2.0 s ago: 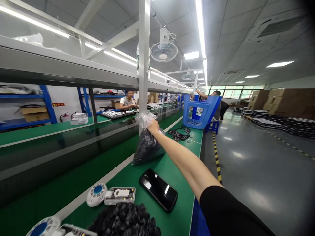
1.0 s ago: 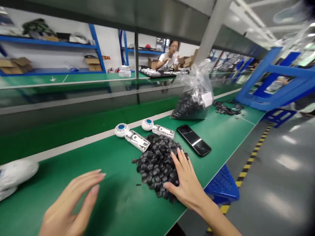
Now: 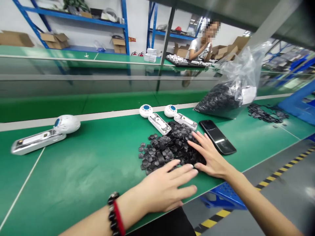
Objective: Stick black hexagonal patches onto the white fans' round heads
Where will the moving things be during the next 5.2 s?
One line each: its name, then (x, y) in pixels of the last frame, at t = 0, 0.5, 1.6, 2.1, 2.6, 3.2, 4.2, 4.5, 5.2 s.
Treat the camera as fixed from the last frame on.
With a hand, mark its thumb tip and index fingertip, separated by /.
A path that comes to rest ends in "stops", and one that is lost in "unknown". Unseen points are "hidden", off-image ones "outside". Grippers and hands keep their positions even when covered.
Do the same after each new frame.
pile of black patches: (170, 149) (166, 152) (153, 146) stops
white handheld fan with round head: (154, 119) (154, 119) (154, 119) (154, 119) (150, 126) (142, 138) (126, 156) stops
black polygonal patch: hidden hidden hidden hidden hidden hidden (142, 131) (140, 132) (135, 139)
left hand: (185, 200)/(193, 187) (171, 199)/(178, 180) (198, 225)/(203, 199) unknown
right hand: (191, 162)/(186, 140) (178, 163)/(170, 144) (184, 130)/(182, 123) unknown

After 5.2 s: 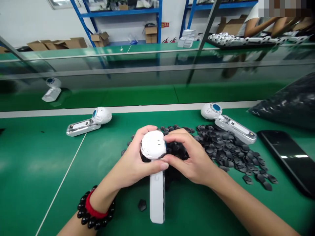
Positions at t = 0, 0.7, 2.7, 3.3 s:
white handheld fan with round head: (157, 169) (161, 176) (154, 174) (159, 175)
black polygonal patch: (167, 147) (173, 155) hidden hidden
left hand: (168, 165)/(157, 131) (169, 164)/(163, 134) (162, 147)/(160, 136) (161, 143)/(162, 138)
right hand: (163, 155)/(163, 142) (164, 183)/(154, 134) (176, 139)/(177, 143) (168, 149)/(176, 146)

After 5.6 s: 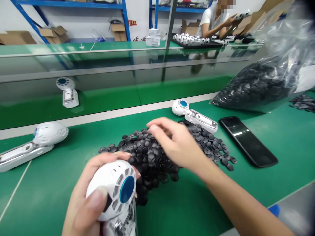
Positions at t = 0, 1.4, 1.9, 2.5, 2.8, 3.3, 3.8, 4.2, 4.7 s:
white handheld fan with round head: (117, 206) (114, 219) (109, 216) (105, 228) (110, 223) (102, 232) (103, 144) (97, 129) (80, 138)
black polygonal patch: (106, 202) (108, 191) (104, 187) hidden hidden hidden hidden hidden hidden
left hand: (108, 182)/(109, 161) (110, 164)/(123, 157) (103, 162)/(115, 153) (98, 178)/(114, 162) (103, 177)/(116, 168) (79, 186)/(99, 168) (68, 161)/(89, 128) (82, 133)/(97, 122) (86, 148)/(95, 134)
right hand: (149, 128)/(143, 132) (130, 171)/(115, 168) (115, 209)/(110, 168) (106, 232)/(98, 184) (108, 230)/(102, 185) outside/(91, 186) (157, 134)/(139, 121) (146, 137)/(148, 128) (146, 146)/(147, 148)

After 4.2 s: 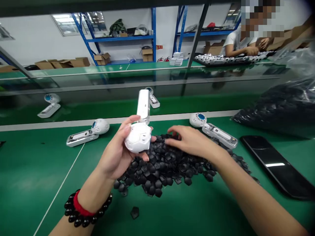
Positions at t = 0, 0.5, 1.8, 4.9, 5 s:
white handheld fan with round head: (141, 123) (129, 128) (144, 133) hidden (129, 122)
left hand: (136, 123)/(141, 120) (135, 133)/(135, 128) (153, 147)/(155, 136) unknown
right hand: (166, 139)/(168, 132) (166, 146)/(165, 148) (157, 147)/(157, 144) (156, 140)/(158, 133) (158, 140)/(156, 135)

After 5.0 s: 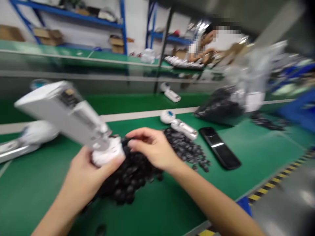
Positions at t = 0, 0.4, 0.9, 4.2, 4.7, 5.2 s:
white handheld fan with round head: (81, 128) (104, 134) (107, 135) (139, 85) stops
white handheld fan with round head: (170, 92) (170, 92) (170, 92) (193, 91) (181, 86) (164, 80)
black polygonal patch: (125, 142) (121, 155) (120, 157) hidden hidden hidden
left hand: (121, 156)/(111, 144) (127, 161)/(120, 144) (130, 160)/(121, 142) unknown
right hand: (122, 147)/(121, 140) (119, 155)/(119, 151) (115, 153)/(122, 146) (184, 89)/(187, 90) unknown

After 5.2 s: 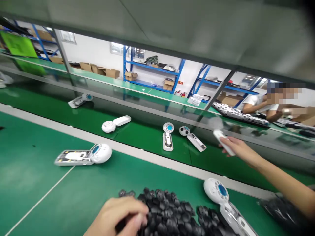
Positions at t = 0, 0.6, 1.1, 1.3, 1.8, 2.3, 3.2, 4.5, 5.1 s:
white handheld fan with round head: (220, 136) outside outside outside outside outside outside outside outside
black polygonal patch: hidden hidden (175, 225) (179, 228) outside outside outside outside (131, 219)
left hand: (143, 207)/(147, 204) outside/(150, 204) outside/(160, 226) outside/(161, 221) outside/(163, 220) (153, 229)/(157, 212) outside (153, 230)/(155, 224) (137, 199)/(144, 203)
right hand: (217, 138)/(215, 143) (164, 232)/(163, 216) (173, 222)/(173, 222) (180, 231)/(170, 215) outside outside unknown

